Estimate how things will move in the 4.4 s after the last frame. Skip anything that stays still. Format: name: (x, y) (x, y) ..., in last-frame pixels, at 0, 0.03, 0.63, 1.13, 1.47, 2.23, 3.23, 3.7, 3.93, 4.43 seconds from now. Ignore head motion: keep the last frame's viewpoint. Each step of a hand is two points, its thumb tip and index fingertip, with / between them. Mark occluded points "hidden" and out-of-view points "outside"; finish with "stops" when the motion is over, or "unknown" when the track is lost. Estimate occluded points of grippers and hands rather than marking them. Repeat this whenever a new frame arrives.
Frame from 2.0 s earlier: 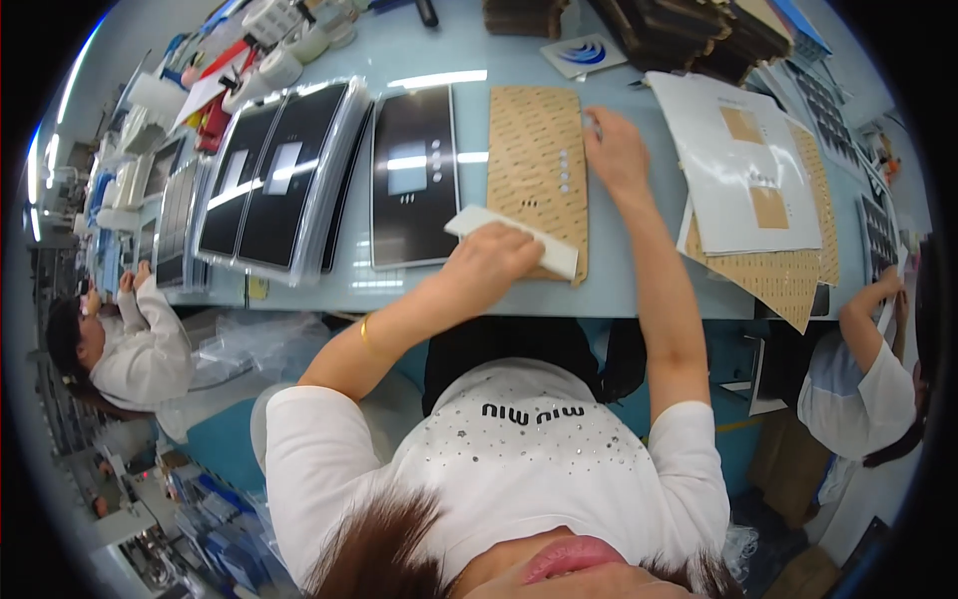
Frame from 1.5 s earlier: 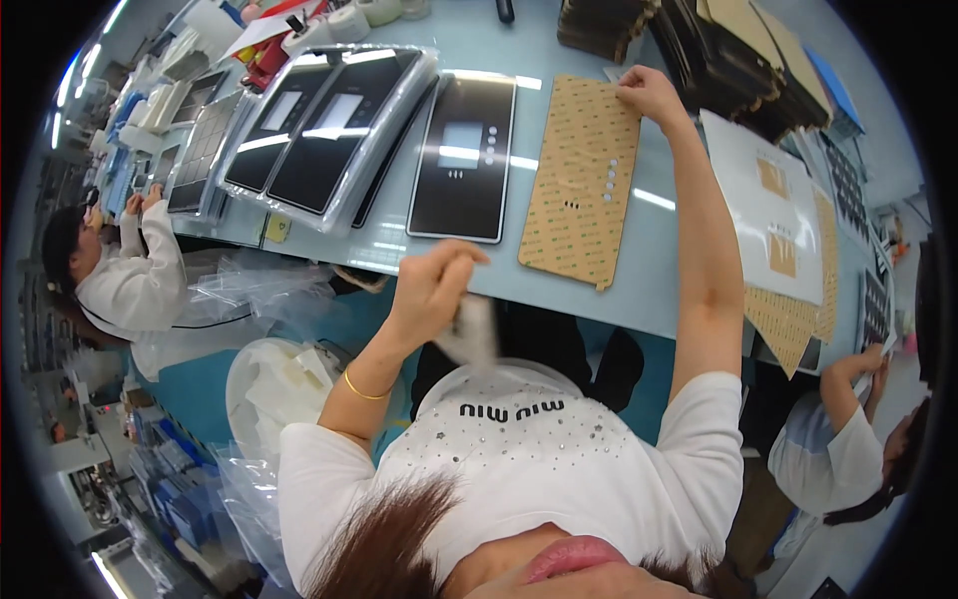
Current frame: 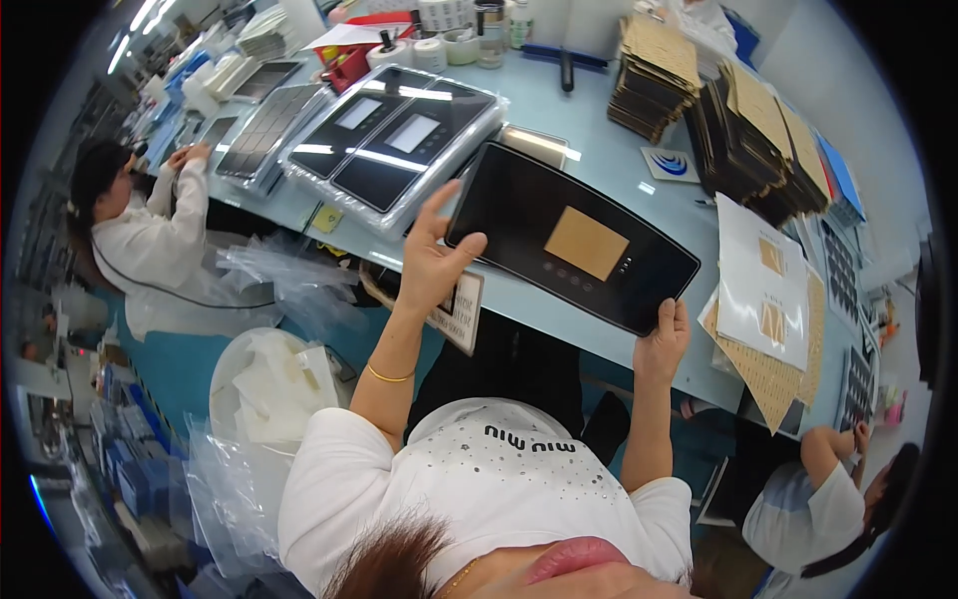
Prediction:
white plastic scraper card: (457, 308) (457, 314) (474, 329) (391, 314) (383, 313) (439, 304) (456, 290) (499, 309) (570, 334) (610, 314)
black panel with tan backing and tan window: (581, 240) (580, 245) (551, 249) (522, 276) (513, 291) (738, 137) (674, 59) stops
black panel with clear window: (536, 147) (536, 147) (536, 147) (536, 147) (536, 147) (536, 147) (539, 210) (573, 222) stops
white liner sheet with tan adhesive pieces: (765, 288) (765, 288) (765, 288) (765, 288) (765, 288) (765, 288) (765, 288) (765, 288) (767, 286) (799, 281)
left hand: (459, 221)/(436, 187) (466, 232)/(445, 189) (478, 248)/(464, 207) (439, 248)/(460, 204) (429, 249)/(446, 228) (453, 244)/(451, 221) (500, 271)/(505, 227) (542, 274)/(548, 237) (618, 303)/(628, 275) (663, 285)/(664, 268)
right hand: (670, 300)/(661, 295) (667, 301)/(658, 296) (643, 307)/(635, 303) (637, 312)/(628, 307) (632, 315)/(623, 312) (783, 240)/(780, 229) (581, 152)/(586, 151) (648, 236)/(664, 209) (703, 244)/(722, 229) (862, 272)/(861, 269)

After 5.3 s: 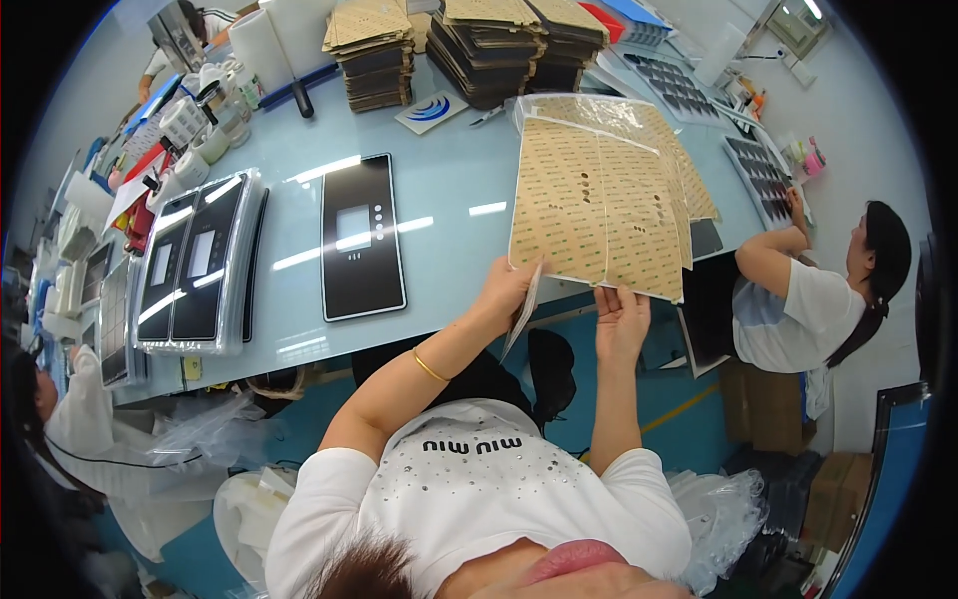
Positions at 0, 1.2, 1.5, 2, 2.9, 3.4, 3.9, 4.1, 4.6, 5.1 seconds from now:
white plastic scraper card: (524, 308) (463, 255) (494, 255) (520, 250) (518, 239) (507, 229) (470, 221) (497, 195) (541, 296) (292, 398)
white liner sheet with tan adhesive pieces: (602, 202) (609, 215) (587, 214) (596, 211) (599, 204) (597, 200) (575, 206) (568, 177) (590, 162) (590, 162)
tan die-cut adhesive piece: hidden (601, 172) (570, 175) (588, 166) (592, 161) (594, 161) (772, 198) (809, 203) (653, 181) (310, 276)
left hand: (547, 254)/(549, 265) (499, 207)/(501, 218) (521, 224)/(519, 222) (522, 204)/(526, 207) (521, 193)/(525, 200) (533, 192)/(534, 201) (487, 194)/(487, 203) (508, 177)/(507, 189) (566, 222)/(553, 181) (262, 294)/(243, 280)
right hand: (623, 283)/(628, 269) (688, 203)/(681, 187) (604, 174)/(602, 156) (535, 200)/(540, 197) (538, 186)/(541, 183) (561, 155)/(561, 162) (827, 227)/(823, 222) (851, 215)/(845, 207) (725, 199)/(710, 176) (383, 210)/(388, 197)

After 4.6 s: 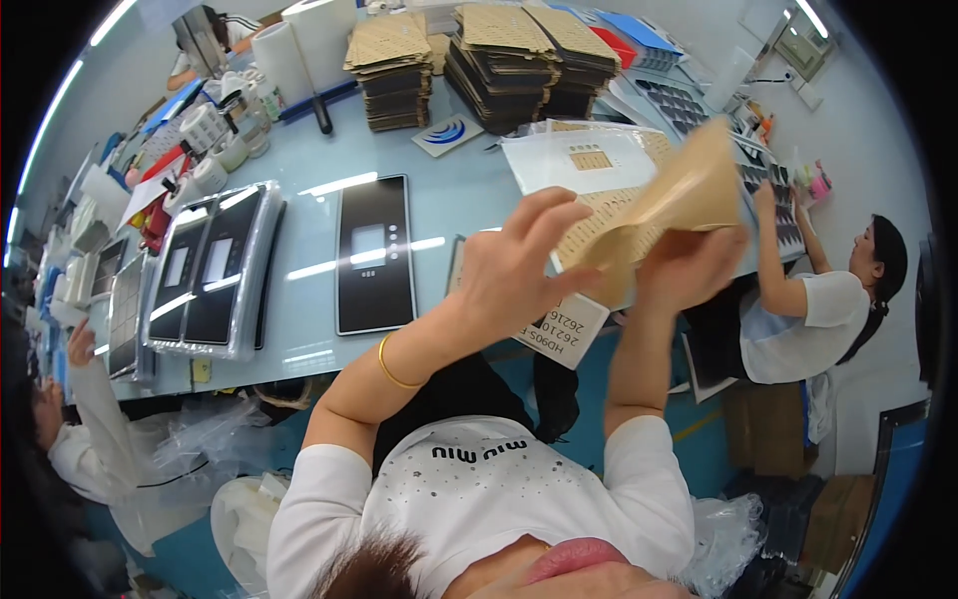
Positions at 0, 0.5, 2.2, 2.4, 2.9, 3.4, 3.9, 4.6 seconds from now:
white plastic scraper card: (551, 317) (308, 404) (420, 432) (395, 400) (383, 368) stops
tan die-cut adhesive piece: (659, 210) (334, 286) (399, 235) (394, 246) (396, 247) (383, 252) (382, 253) (375, 256)
left hand: (576, 248)/(566, 209) (286, 302)/(268, 287) (409, 403)/(393, 372) (382, 404)/(375, 401) (374, 373)/(363, 370) stops
right hand: (726, 227)/(713, 204) (406, 230)/(412, 218) (432, 240)/(437, 187) (428, 252)/(429, 198) (427, 249)/(430, 198) (427, 250)/(430, 200) (426, 251)/(425, 200) (423, 247)/(413, 202)

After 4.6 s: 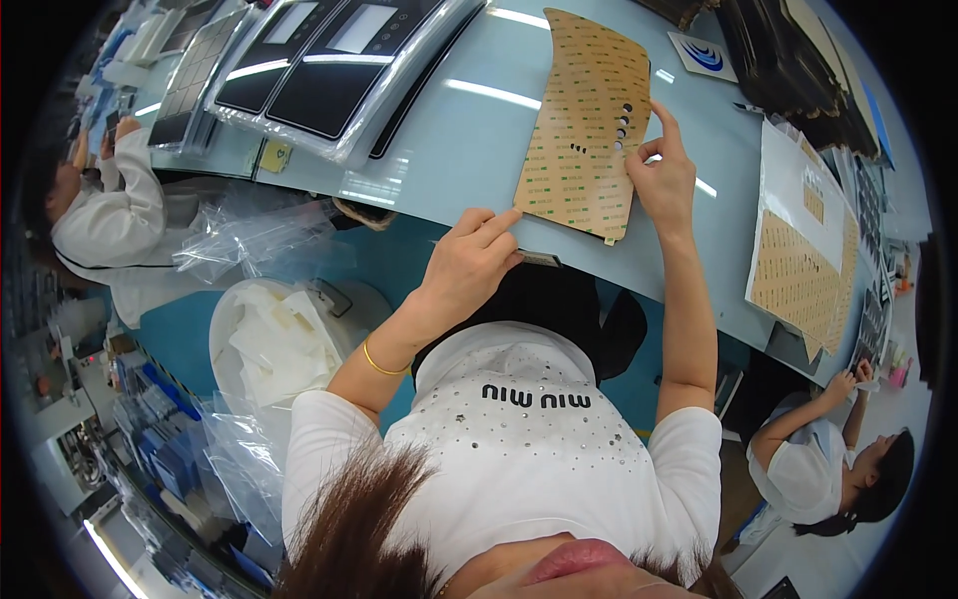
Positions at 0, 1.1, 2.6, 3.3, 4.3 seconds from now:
white plastic scraper card: (531, 258) (552, 180) (517, 153) (550, 67) (540, 141)
left hand: (512, 256)/(503, 249) (531, 203)/(544, 209) (515, 184)/(529, 182) (535, 75)/(547, 80) (548, 160)/(554, 156)
right hand: (636, 153)/(654, 102) (634, 154)/(645, 103) (647, 108)/(651, 111) (648, 105)/(653, 111) (641, 101)/(645, 107)

